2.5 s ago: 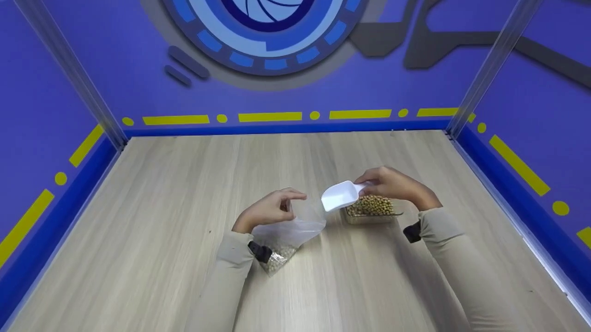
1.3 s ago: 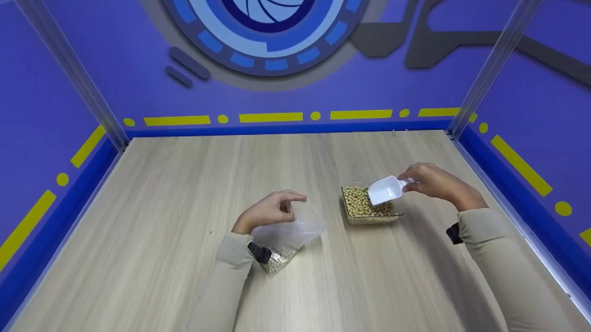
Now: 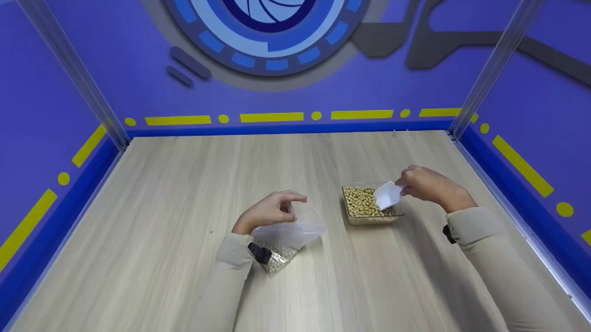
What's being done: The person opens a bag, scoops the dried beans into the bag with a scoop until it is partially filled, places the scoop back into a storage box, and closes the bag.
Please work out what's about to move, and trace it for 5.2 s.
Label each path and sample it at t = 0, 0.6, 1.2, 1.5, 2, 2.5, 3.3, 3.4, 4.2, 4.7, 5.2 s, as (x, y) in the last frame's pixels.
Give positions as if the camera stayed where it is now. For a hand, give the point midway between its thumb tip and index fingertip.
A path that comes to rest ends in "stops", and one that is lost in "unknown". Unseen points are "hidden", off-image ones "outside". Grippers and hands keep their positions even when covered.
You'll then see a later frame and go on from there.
white plastic scoop: (389, 195) (385, 198) (381, 200) (379, 201) stops
right hand: (404, 196) (398, 200) (395, 202) (391, 204) (388, 203) (386, 202) (385, 203) (385, 201) (387, 200) stops

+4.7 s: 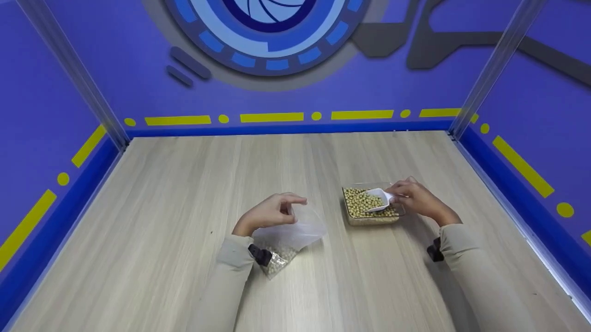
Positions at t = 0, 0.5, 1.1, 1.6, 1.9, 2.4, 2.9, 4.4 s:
white plastic scoop: (376, 198) (376, 199) (375, 199) (375, 198) (375, 196) (376, 195) (377, 190) (339, 199)
right hand: (390, 200) (391, 200) (392, 199) (392, 199) (392, 200) (394, 198) (395, 194) (358, 199)

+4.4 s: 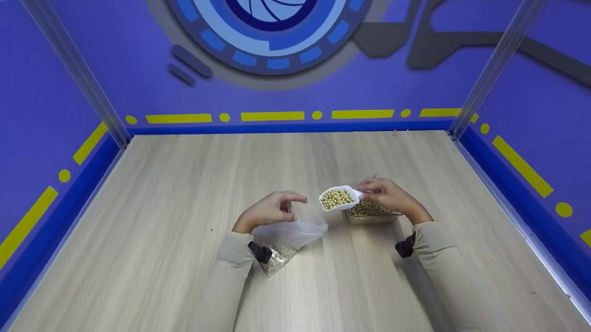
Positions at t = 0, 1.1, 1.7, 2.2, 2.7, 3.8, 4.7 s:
white plastic scoop: (340, 197) (329, 203) stops
right hand: (358, 197) (347, 202) stops

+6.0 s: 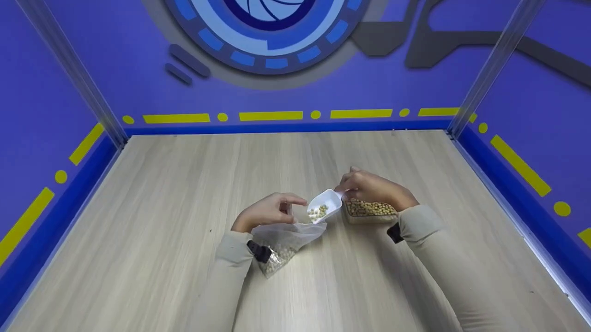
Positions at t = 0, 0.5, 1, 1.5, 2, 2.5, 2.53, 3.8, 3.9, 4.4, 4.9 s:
white plastic scoop: (325, 205) (324, 205) (324, 205) (324, 206) (326, 203) (342, 192) (344, 191) (389, 185) (391, 185) (393, 185) (388, 188)
right hand: (342, 200) (341, 200) (340, 198) (341, 198) (343, 199) (361, 189) (362, 189) (405, 183) (406, 182) (407, 181) (402, 185)

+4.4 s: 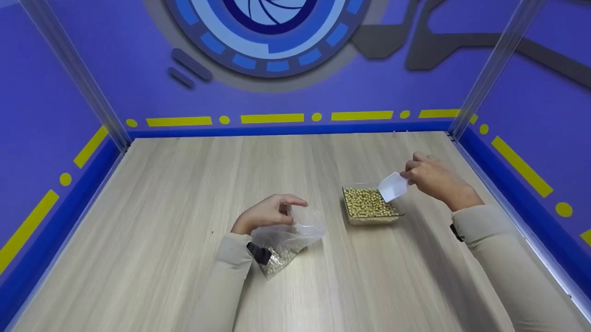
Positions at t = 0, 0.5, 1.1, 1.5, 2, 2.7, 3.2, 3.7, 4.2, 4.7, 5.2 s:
white plastic scoop: (393, 186) (388, 189) (384, 194) (381, 196) (374, 201) stops
right hand: (408, 183) (402, 186) (399, 194) (395, 198) (385, 201) (382, 203) (383, 202) (385, 201) stops

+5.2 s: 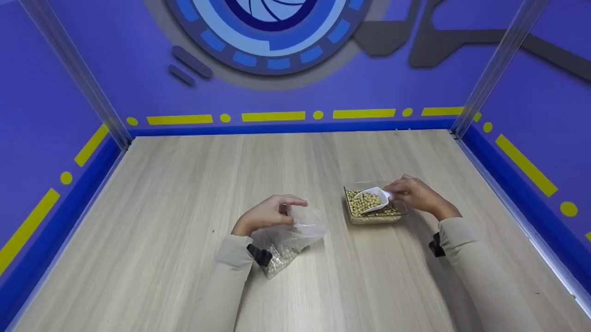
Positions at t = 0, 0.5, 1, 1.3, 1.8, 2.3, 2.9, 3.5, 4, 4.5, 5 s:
white plastic scoop: (373, 198) (373, 198) (373, 198) (373, 198) (373, 198) (374, 197) (373, 194) (364, 192) (351, 192) (338, 195) (331, 201)
right hand: (389, 197) (388, 197) (388, 197) (389, 196) (389, 196) (390, 196) (389, 193) (382, 190) (369, 189) (355, 192) (347, 197)

